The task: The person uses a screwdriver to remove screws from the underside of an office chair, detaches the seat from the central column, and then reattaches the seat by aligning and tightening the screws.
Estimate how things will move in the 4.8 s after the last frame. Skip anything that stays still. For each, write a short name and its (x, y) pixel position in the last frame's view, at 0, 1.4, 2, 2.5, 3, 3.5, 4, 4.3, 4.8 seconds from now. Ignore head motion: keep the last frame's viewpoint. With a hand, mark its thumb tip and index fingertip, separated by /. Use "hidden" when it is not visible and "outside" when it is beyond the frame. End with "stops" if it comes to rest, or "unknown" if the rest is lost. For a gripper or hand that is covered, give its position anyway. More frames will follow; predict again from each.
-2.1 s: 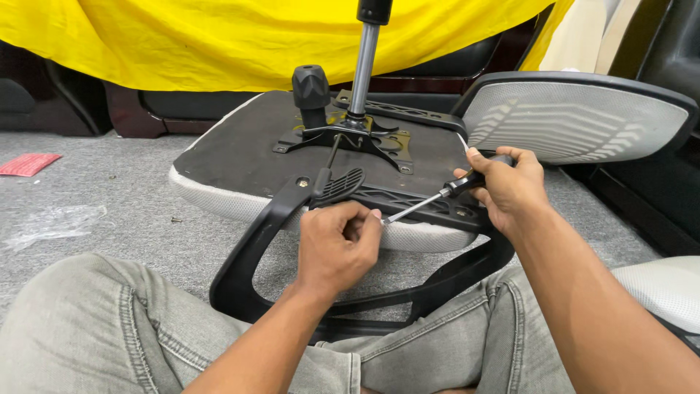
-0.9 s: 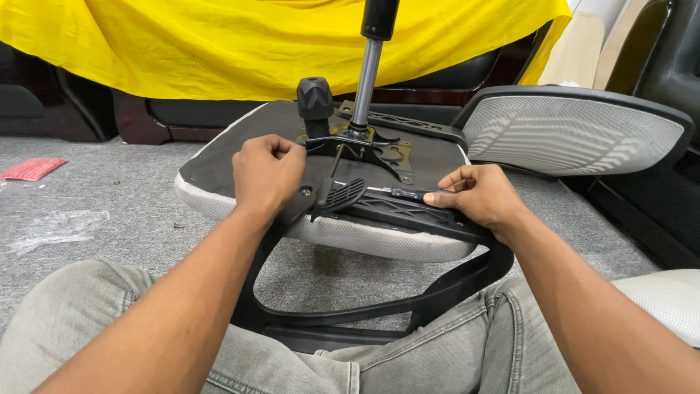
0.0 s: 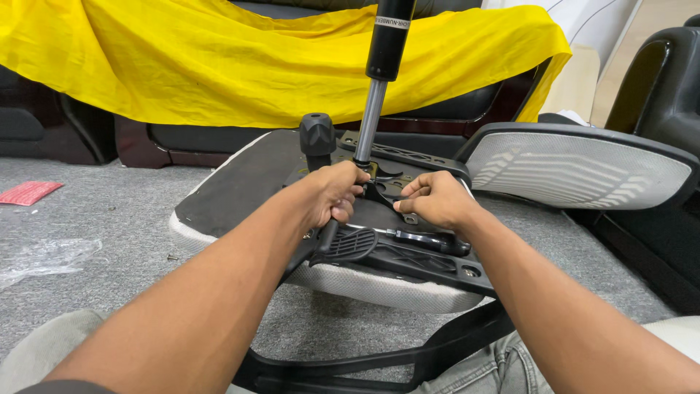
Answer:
wheeled chair base with column and tilt mechanism: (382, 69) (334, 74) (238, 64) (104, 55) outside outside outside (60, 175) (89, 185)
left hand: (366, 174)/(360, 188) (311, 205)/(321, 212) (234, 208)/(245, 212) (136, 214)/(147, 217) (50, 213)/(64, 223) outside (30, 289)/(38, 309) (76, 317)/(87, 330) (107, 308)/(114, 324)
right hand: (397, 209)/(406, 201) (345, 215)/(344, 209) (276, 214)/(275, 207) (193, 217)/(193, 212) (121, 213)/(118, 203) (58, 216)/(55, 207) (101, 293)/(99, 284) (135, 305)/(132, 294) (156, 304)/(156, 297)

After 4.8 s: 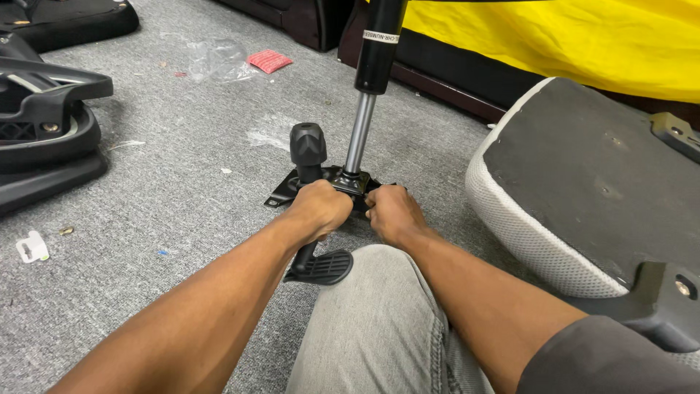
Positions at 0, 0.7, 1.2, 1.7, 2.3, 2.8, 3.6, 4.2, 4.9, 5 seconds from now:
wheeled chair base with column and tilt mechanism: (372, 83) (367, 103) (358, 114) (354, 114) (346, 111) (339, 110) (345, 103) stops
left hand: (338, 201)/(336, 216) (336, 201)/(332, 219) (325, 211)/(316, 224) (322, 212)/(305, 231) (313, 214)/(298, 239) (304, 217)/(292, 244) (439, 130)/(424, 132) (554, 144)/(534, 140) (627, 183)/(605, 179) (626, 197)/(606, 192)
right hand: (370, 213)/(368, 206) (370, 231)/(366, 216) (365, 240)/(363, 226) (369, 226)/(374, 224) (384, 214)/(385, 205) (430, 172)/(422, 158) (563, 166)/(558, 157) (631, 204)/(627, 193) outside outside

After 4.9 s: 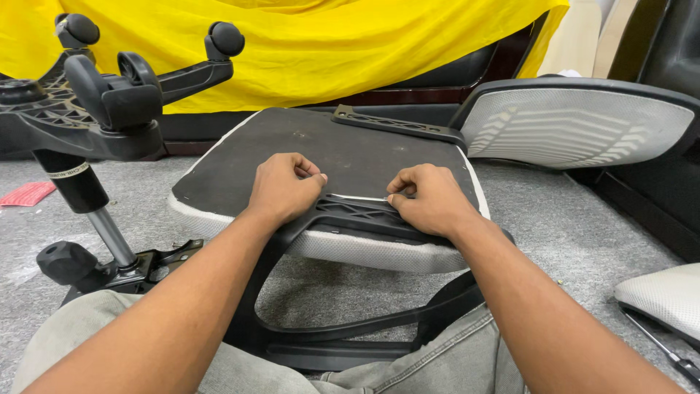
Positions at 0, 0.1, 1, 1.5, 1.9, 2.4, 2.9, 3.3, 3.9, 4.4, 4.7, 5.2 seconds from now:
black-handled screwdriver: (387, 199) (387, 199) (418, 198) (419, 197) (421, 195) (419, 191) (420, 190) (429, 177) (481, 178) (537, 183) (549, 182) (542, 169)
left hand: (322, 176)/(314, 179) (330, 186)/(322, 186) (338, 188)/(327, 194) (341, 190)/(329, 195) (346, 191)/(336, 194) (369, 167)/(353, 165) (371, 165)/(370, 162) (373, 174)/(375, 170) (371, 171)/(372, 170) stops
right hand: (393, 199)/(393, 191) (398, 197)/(401, 189) (423, 199)/(435, 200) (434, 202)/(445, 195) (437, 202)/(447, 198) (432, 195)/(449, 189) (436, 203)/(450, 190) (444, 178)/(470, 166) (525, 153)/(512, 164) (583, 155)/(607, 153) (594, 148)/(629, 136) (569, 130)/(625, 111)

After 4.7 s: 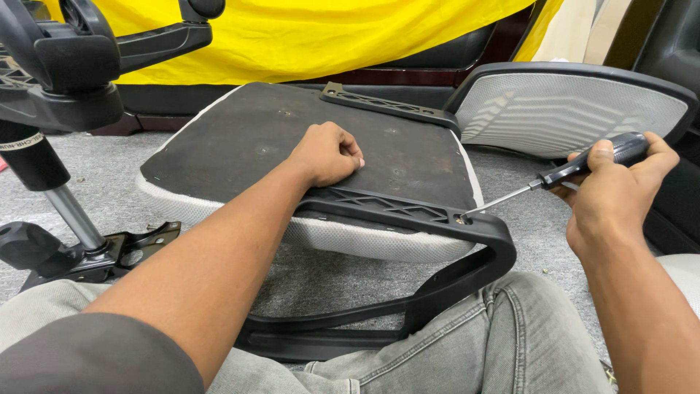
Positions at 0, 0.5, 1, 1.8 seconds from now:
black-handled screwdriver: (550, 178) (545, 165) (534, 157) (510, 135)
left hand: (358, 162)/(358, 160) (357, 162)/(358, 160) (413, 188)/(417, 184) (453, 204)/(461, 198)
right hand: (600, 144)/(638, 133) (577, 123)/(640, 105) (556, 109)/(630, 74) (518, 85)/(577, 50)

